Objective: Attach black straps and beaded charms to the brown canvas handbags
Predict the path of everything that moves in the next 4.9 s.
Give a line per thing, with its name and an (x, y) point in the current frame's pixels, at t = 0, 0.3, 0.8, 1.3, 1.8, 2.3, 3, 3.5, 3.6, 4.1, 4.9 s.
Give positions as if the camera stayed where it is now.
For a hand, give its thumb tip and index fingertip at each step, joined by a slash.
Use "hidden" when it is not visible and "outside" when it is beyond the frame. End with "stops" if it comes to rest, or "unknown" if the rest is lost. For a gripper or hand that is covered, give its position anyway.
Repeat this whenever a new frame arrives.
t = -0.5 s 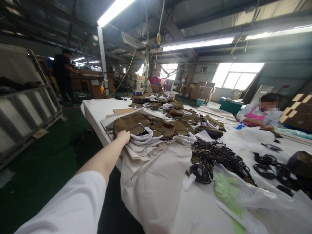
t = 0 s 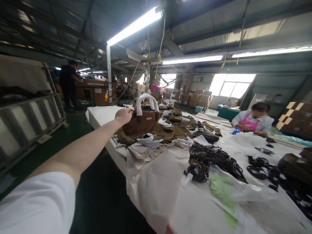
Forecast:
brown canvas handbag with wrapped handles: (141, 122) (165, 150) outside outside outside outside outside (220, 217) (206, 213) (211, 207) (203, 213)
left hand: (133, 112)/(133, 112) (147, 127)/(149, 127) outside outside outside outside outside (209, 183)/(209, 184) (206, 178)/(205, 177) (194, 174)/(193, 174) (185, 177)/(188, 181)

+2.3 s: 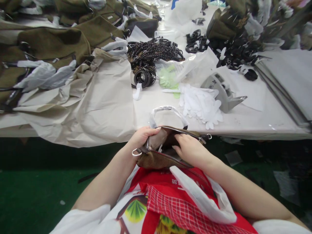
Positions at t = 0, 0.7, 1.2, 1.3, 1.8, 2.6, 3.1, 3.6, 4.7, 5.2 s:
brown canvas handbag with wrapped handles: (168, 150) (182, 160) (164, 99) (151, 107) (155, 98) (150, 108) (154, 118) (155, 119) (158, 120) (160, 106)
small green square tag: hidden hidden hidden hidden hidden hidden hidden (176, 93) (211, 49) (161, 95)
left hand: (162, 131)/(164, 132) (162, 145)/(168, 133) (136, 65)/(145, 73) (135, 64)/(141, 70) (124, 75)/(127, 77) (116, 87)/(127, 91) (132, 113)/(131, 107) (133, 112)/(130, 108) (133, 111)/(136, 103) (134, 103)/(147, 98)
right hand: (175, 145)/(173, 138) (186, 172)/(181, 171) (157, 124)/(157, 122) (155, 121)/(156, 122) (163, 103)/(164, 109) (154, 114)/(156, 115) (213, 39)/(203, 47) (178, 95)/(180, 96) (205, 55)/(210, 65) (169, 92)/(163, 99)

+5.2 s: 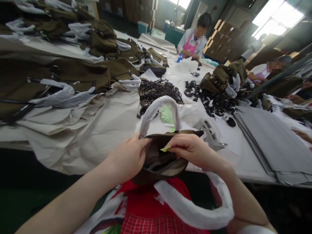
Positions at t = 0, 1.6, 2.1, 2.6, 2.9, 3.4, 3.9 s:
brown canvas handbag with wrapped handles: (163, 156) (157, 145) (158, 147) (159, 150) (172, 145) (175, 147) (167, 149)
left hand: (143, 149)/(153, 142) (165, 160)/(179, 153) unknown
right hand: (172, 149)/(167, 151) (180, 133)/(178, 134) unknown

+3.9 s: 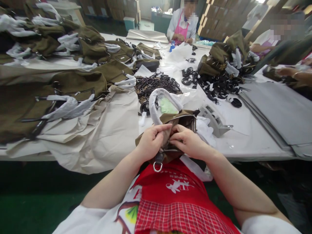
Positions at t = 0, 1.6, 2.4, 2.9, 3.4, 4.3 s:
brown canvas handbag with wrapped handles: (168, 138) (154, 180) (154, 160) (159, 156) (161, 155) (166, 160)
left hand: (163, 133)/(171, 126) (153, 156)/(150, 165) (158, 139)/(159, 144) (158, 139)/(160, 142) (162, 139)/(162, 143) (169, 146)/(170, 150)
right hand: (171, 142)/(169, 146) (158, 168)/(159, 170) (158, 141)/(156, 138) (157, 138)/(156, 138) (180, 134)/(181, 136) (174, 141)/(176, 143)

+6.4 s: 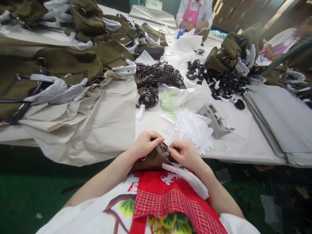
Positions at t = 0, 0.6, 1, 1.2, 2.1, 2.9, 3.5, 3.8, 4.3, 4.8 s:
brown canvas handbag with wrapped handles: (155, 161) (152, 162) (154, 160) (152, 160) (164, 160) (160, 158) (153, 159) stops
left hand: (164, 139)/(164, 144) (159, 146)/(164, 148) (161, 141)/(162, 146) (161, 133)/(161, 138) (169, 131)/(169, 138) (173, 127)/(172, 131) (174, 120)/(174, 122) (169, 124)/(170, 118) (168, 125)/(169, 125) (159, 104)/(155, 103)
right hand: (171, 150)/(170, 155) (167, 149)/(166, 154) (166, 146)/(163, 146) (165, 146)/(161, 141) (173, 138)/(171, 142) (178, 131)/(175, 136) (184, 131)/(181, 133) (184, 132)/(182, 134) stops

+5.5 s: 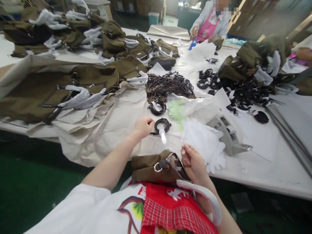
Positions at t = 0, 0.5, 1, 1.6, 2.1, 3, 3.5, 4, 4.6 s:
brown canvas handbag with wrapped handles: (157, 169) (157, 169) (157, 169) (156, 172) (158, 171) (157, 173) (160, 177) (163, 183) (164, 182)
coiled black strap: (162, 126) (165, 129) (166, 131) (166, 132) (168, 132) (164, 134) (163, 140) stops
left hand: (154, 124)/(155, 125) (163, 137)/(161, 143) (164, 150)/(170, 145) (163, 147)/(168, 147) (169, 144)/(168, 145) (169, 150)/(169, 150) (172, 159)/(177, 157) (175, 167)/(178, 166) (173, 169)/(179, 169)
right hand: (186, 147)/(183, 149) (168, 142)/(167, 147) (166, 148)/(167, 153) (166, 151)/(167, 158) (168, 150)/(168, 158) (176, 174)/(175, 165) (182, 172)/(176, 172) (175, 175)/(174, 178) (173, 174)/(175, 178)

